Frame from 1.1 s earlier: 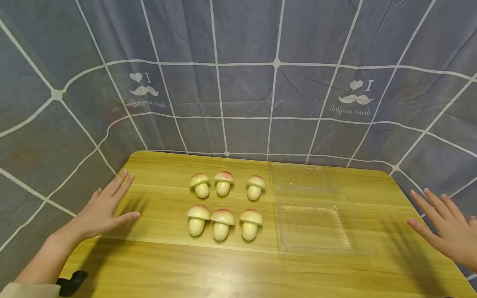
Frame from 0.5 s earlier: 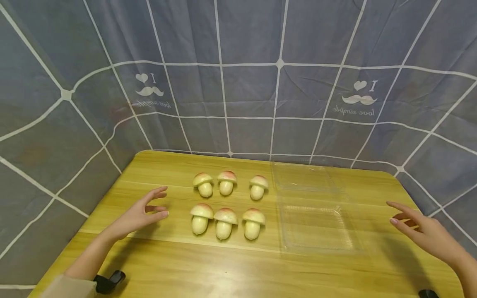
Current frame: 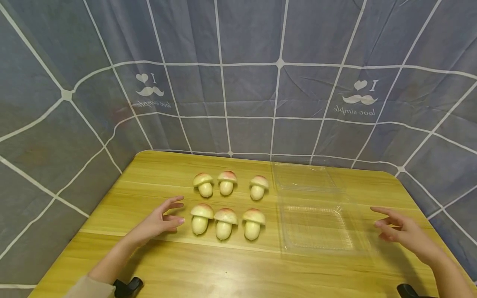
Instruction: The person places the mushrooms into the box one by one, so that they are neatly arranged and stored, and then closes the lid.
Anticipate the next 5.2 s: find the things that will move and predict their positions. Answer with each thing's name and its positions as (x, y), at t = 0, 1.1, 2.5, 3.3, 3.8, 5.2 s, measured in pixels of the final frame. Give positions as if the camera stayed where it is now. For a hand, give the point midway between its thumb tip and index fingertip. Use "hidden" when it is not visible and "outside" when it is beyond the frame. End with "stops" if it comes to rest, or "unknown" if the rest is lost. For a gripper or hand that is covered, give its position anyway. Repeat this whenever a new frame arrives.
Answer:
pale yellow toy mushroom with pink-tinted cap: (201, 219) (201, 219) (200, 218) (194, 207) (190, 202) (205, 199)
left hand: (180, 209) (198, 214) (198, 215) (191, 205) (187, 199) (202, 196)
right hand: (371, 216) (359, 219) stops

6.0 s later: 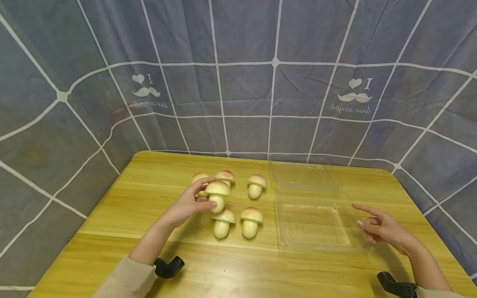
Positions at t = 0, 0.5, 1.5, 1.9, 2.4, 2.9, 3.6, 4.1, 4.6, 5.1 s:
pale yellow toy mushroom with pink-tinted cap: (218, 195) (230, 195) (262, 199) (267, 202) (276, 205) (283, 207) (304, 210) (325, 214) (335, 217) (338, 217)
left hand: (214, 192) (227, 190) (260, 194) (264, 198) (273, 200) (280, 202) (303, 206) (323, 210) (334, 214) (338, 213)

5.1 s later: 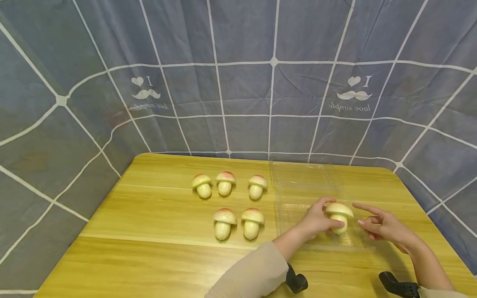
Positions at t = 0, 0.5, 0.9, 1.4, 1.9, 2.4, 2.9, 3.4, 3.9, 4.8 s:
left hand: (339, 213) (337, 211) (336, 211) (331, 209) (332, 207) (332, 208) (332, 207) (330, 206) (331, 202) (327, 202)

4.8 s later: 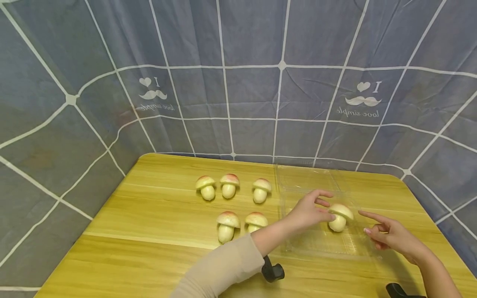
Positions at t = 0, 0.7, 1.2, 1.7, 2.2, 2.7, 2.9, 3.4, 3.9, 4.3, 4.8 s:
left hand: (334, 208) (309, 204) (283, 209) (251, 210) (219, 211) (214, 214) (215, 216) (218, 220) (222, 222) stops

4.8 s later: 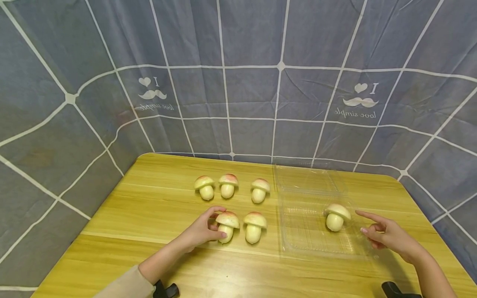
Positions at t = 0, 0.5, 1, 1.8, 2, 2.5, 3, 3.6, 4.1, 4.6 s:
pale yellow toy mushroom with pink-tinted cap: (227, 226) (227, 227) (228, 226) (227, 222) (226, 219) (229, 217) (240, 213) (258, 212) (279, 212) (296, 214)
left hand: (224, 223) (225, 222) (226, 222) (224, 218) (224, 216) (228, 213) (238, 210) (257, 207) (278, 207) (294, 209)

